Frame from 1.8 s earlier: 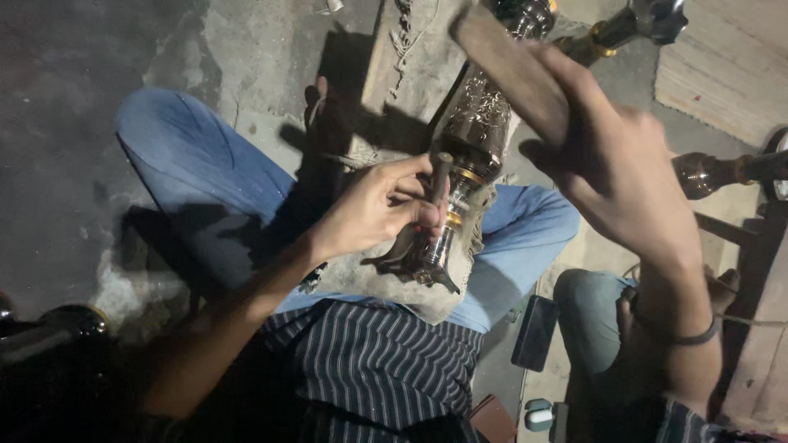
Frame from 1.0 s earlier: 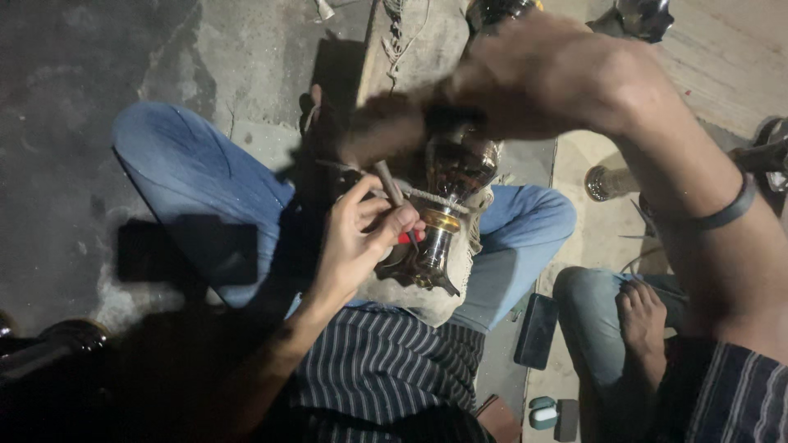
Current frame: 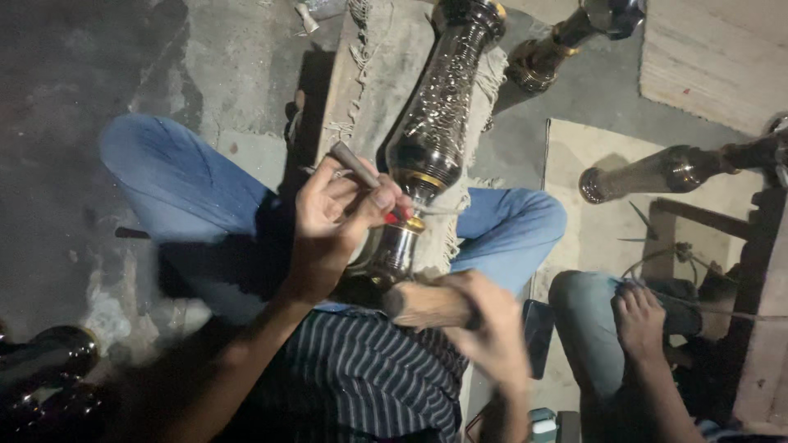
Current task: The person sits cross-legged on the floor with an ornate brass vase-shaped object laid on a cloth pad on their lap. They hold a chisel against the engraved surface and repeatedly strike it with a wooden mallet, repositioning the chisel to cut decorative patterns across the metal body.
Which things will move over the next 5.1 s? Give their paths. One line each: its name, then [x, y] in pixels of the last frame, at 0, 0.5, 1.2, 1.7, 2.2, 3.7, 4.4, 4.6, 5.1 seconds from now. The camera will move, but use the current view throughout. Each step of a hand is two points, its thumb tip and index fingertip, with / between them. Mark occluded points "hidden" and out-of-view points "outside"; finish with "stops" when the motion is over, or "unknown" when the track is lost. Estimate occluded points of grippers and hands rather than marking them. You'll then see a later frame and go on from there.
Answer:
wooden mallet stick: [433, 305] [429, 331] [508, 249] [566, 168] [519, 190] [555, 176] [530, 189] [526, 182] [566, 140]
metal chisel: [366, 176] [351, 178] [447, 196] [463, 197] [473, 204] [494, 203] [496, 205] [493, 205] [479, 197]
left hand: [386, 194]/[374, 176] [375, 192]/[360, 171] [446, 225]/[455, 178] [462, 223]/[468, 186] [469, 227]/[483, 183] [480, 221]/[502, 188] [478, 226]/[502, 198] [480, 225]/[497, 195] [474, 220]/[480, 186]
right hand: [436, 325]/[444, 282] [433, 331]/[433, 287] [467, 261]/[488, 253] [508, 201]/[554, 170] [519, 214]/[544, 160] [517, 217]/[547, 182] [532, 227]/[540, 176] [535, 218]/[543, 163] [551, 197]/[552, 126]

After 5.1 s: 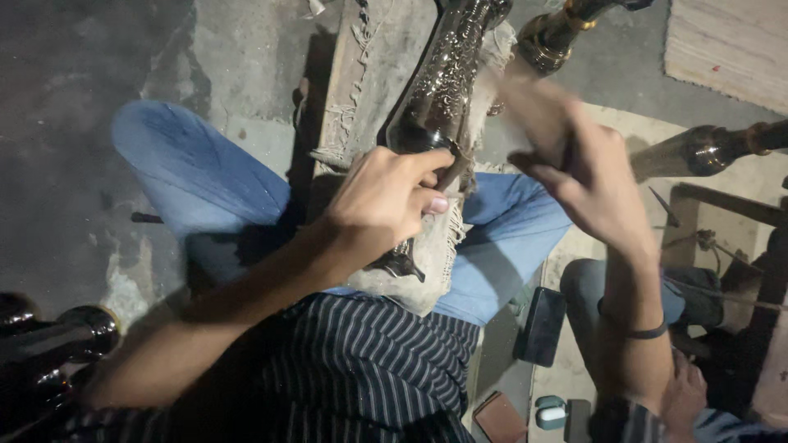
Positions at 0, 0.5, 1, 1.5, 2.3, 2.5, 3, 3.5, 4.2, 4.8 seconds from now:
wooden mallet stick: [536, 117] [489, 156] [578, 221] [537, 150] [525, 137] [505, 153] [583, 143] [496, 144] [474, 128] [499, 103]
metal chisel: [448, 177] [442, 182] [421, 175] [419, 178] [436, 170] [445, 174] [458, 178] [452, 176] [416, 177] [398, 174]
left hand: [443, 200]/[449, 166] [437, 214]/[435, 189] [427, 197]/[429, 170] [423, 198]/[418, 171] [431, 187]/[441, 157] [438, 196]/[446, 163] [445, 195]/[469, 156] [439, 195]/[455, 156] [417, 191]/[410, 174] [409, 193]/[396, 181]
right hand: [522, 176]/[522, 102] [532, 190]/[522, 113] [521, 221]/[563, 197] [529, 203]/[538, 161] [519, 167]/[521, 121] [536, 195]/[527, 137] [526, 191]/[554, 141] [513, 190]/[515, 132] [520, 155]/[503, 91] [522, 148]/[520, 72]

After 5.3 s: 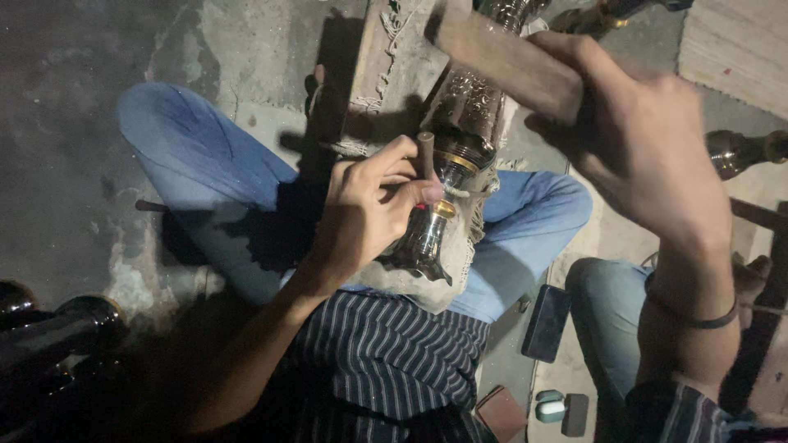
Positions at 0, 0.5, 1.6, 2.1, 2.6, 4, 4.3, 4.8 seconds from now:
wooden mallet stick: [515, 68] [545, 86] [489, 103] [476, 70] [562, 217] [462, 107] [484, 58] [493, 93]
metal chisel: [427, 166] [464, 169] [434, 168] [414, 177] [397, 163] [431, 164] [435, 158] [436, 159]
left hand: [428, 184]/[425, 176] [458, 191]/[465, 175] [441, 187]/[435, 174] [424, 192]/[415, 181] [411, 185]/[406, 156] [436, 181]/[436, 166] [443, 180]/[447, 164] [440, 180]/[446, 163]
right hand: [536, 129]/[551, 44] [543, 152]/[563, 67] [533, 139]/[524, 63] [533, 120]/[520, 25] [518, 204]/[545, 200] [513, 139]/[476, 68] [521, 116]/[515, 21] [531, 133]/[519, 74]

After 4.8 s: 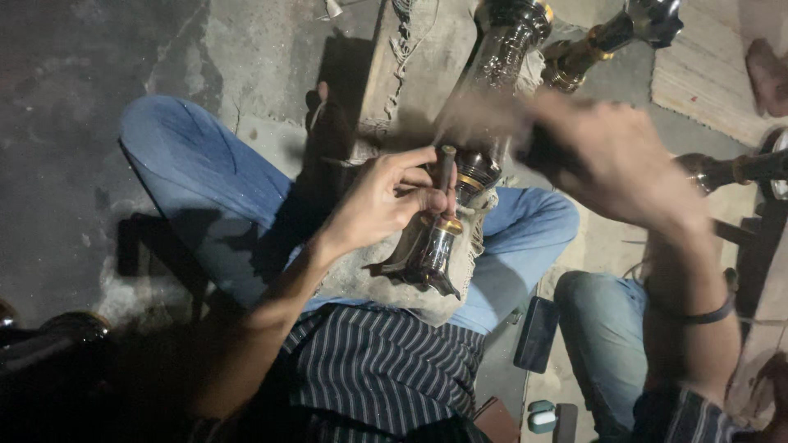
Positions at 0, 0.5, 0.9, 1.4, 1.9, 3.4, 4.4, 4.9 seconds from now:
wooden mallet stick: [499, 121] [453, 131] [428, 130] [410, 94] [414, 84] [458, 46] [429, 120] [380, 108]
metal chisel: [443, 180] [425, 183] [412, 185] [403, 187] [405, 186] [417, 177] [400, 186] [393, 187]
left hand: [447, 199]/[452, 183] [436, 196]/[430, 185] [428, 198]/[416, 187] [417, 194]/[407, 182] [415, 190]/[407, 177] [417, 197]/[423, 180] [410, 185]/[406, 182] [403, 185]/[398, 186]
right hand: [533, 158]/[523, 105] [525, 154]/[482, 99] [508, 143]/[472, 95] [493, 134]/[437, 47] [474, 99]/[442, 45] [492, 111]/[477, 32] [495, 137]/[435, 89] [458, 83]/[455, 62]

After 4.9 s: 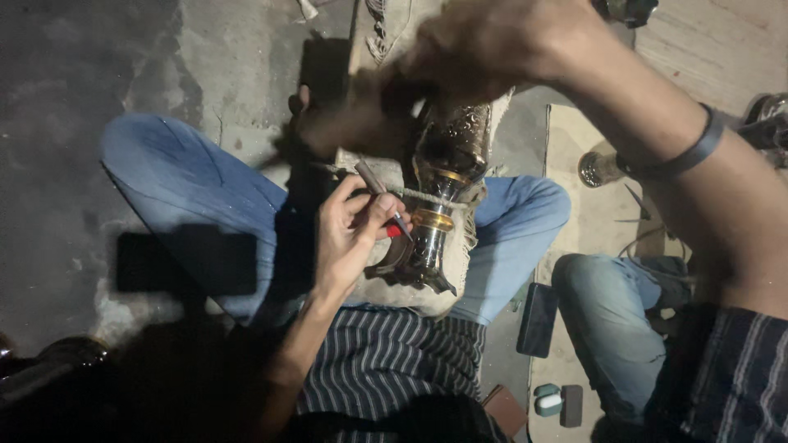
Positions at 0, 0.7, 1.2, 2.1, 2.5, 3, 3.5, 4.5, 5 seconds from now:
wooden mallet stick: [363, 121] [344, 93] [373, 81] [555, 203] [552, 196] [559, 190] [588, 212] [532, 187] [533, 185]
metal chisel: [383, 197] [385, 198] [354, 194] [231, 122] [253, 119] [272, 106] [254, 127] [244, 125] [426, 197]
left hand: [391, 195]/[388, 194] [393, 197]/[389, 200] [366, 198]/[362, 192] [249, 104]/[232, 95] [272, 94]/[257, 82] [297, 80]/[278, 62] [273, 112]/[255, 104] [266, 104]/[250, 97] [431, 228]/[437, 203]
right hand: [437, 91]/[432, 71] [432, 88]/[405, 59] [451, 124]/[410, 51] [527, 223]/[532, 221] [522, 212]/[527, 213] [531, 200]/[533, 205] [545, 227]/[551, 228] [507, 207]/[528, 202] [503, 215]/[514, 203]

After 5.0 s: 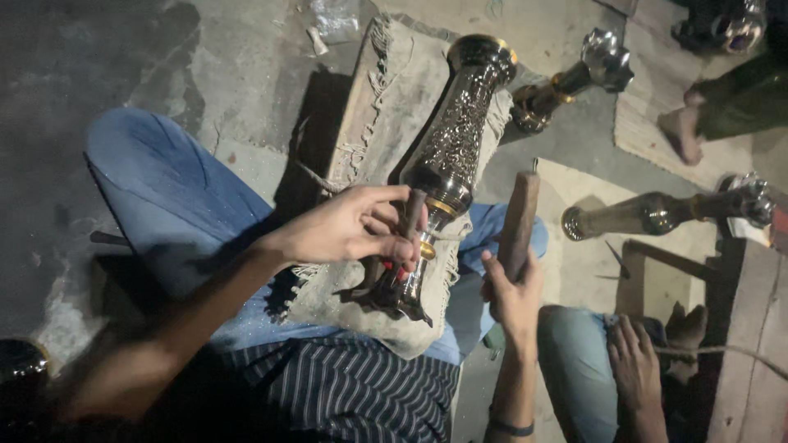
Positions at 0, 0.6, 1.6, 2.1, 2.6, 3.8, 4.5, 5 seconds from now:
wooden mallet stick: [517, 229] [521, 200] [511, 176] [458, 178] [472, 191] [482, 233] [494, 217] [484, 179]
metal chisel: [411, 224] [420, 236] [409, 227] [398, 227] [415, 230] [433, 246] [425, 242] [418, 234]
left hand: [413, 255]/[422, 231] [415, 261]/[422, 241] [409, 252]/[414, 231] [405, 250]/[401, 230] [415, 257]/[419, 233] [429, 270]/[442, 239] [423, 254]/[437, 232] [420, 258]/[424, 235]
right hand: [486, 256]/[498, 244] [518, 242]/[527, 186] [508, 237]/[529, 169] [517, 200]/[492, 139] [507, 233]/[484, 159] [497, 284]/[498, 212] [500, 254]/[504, 180] [494, 239]/[487, 159]

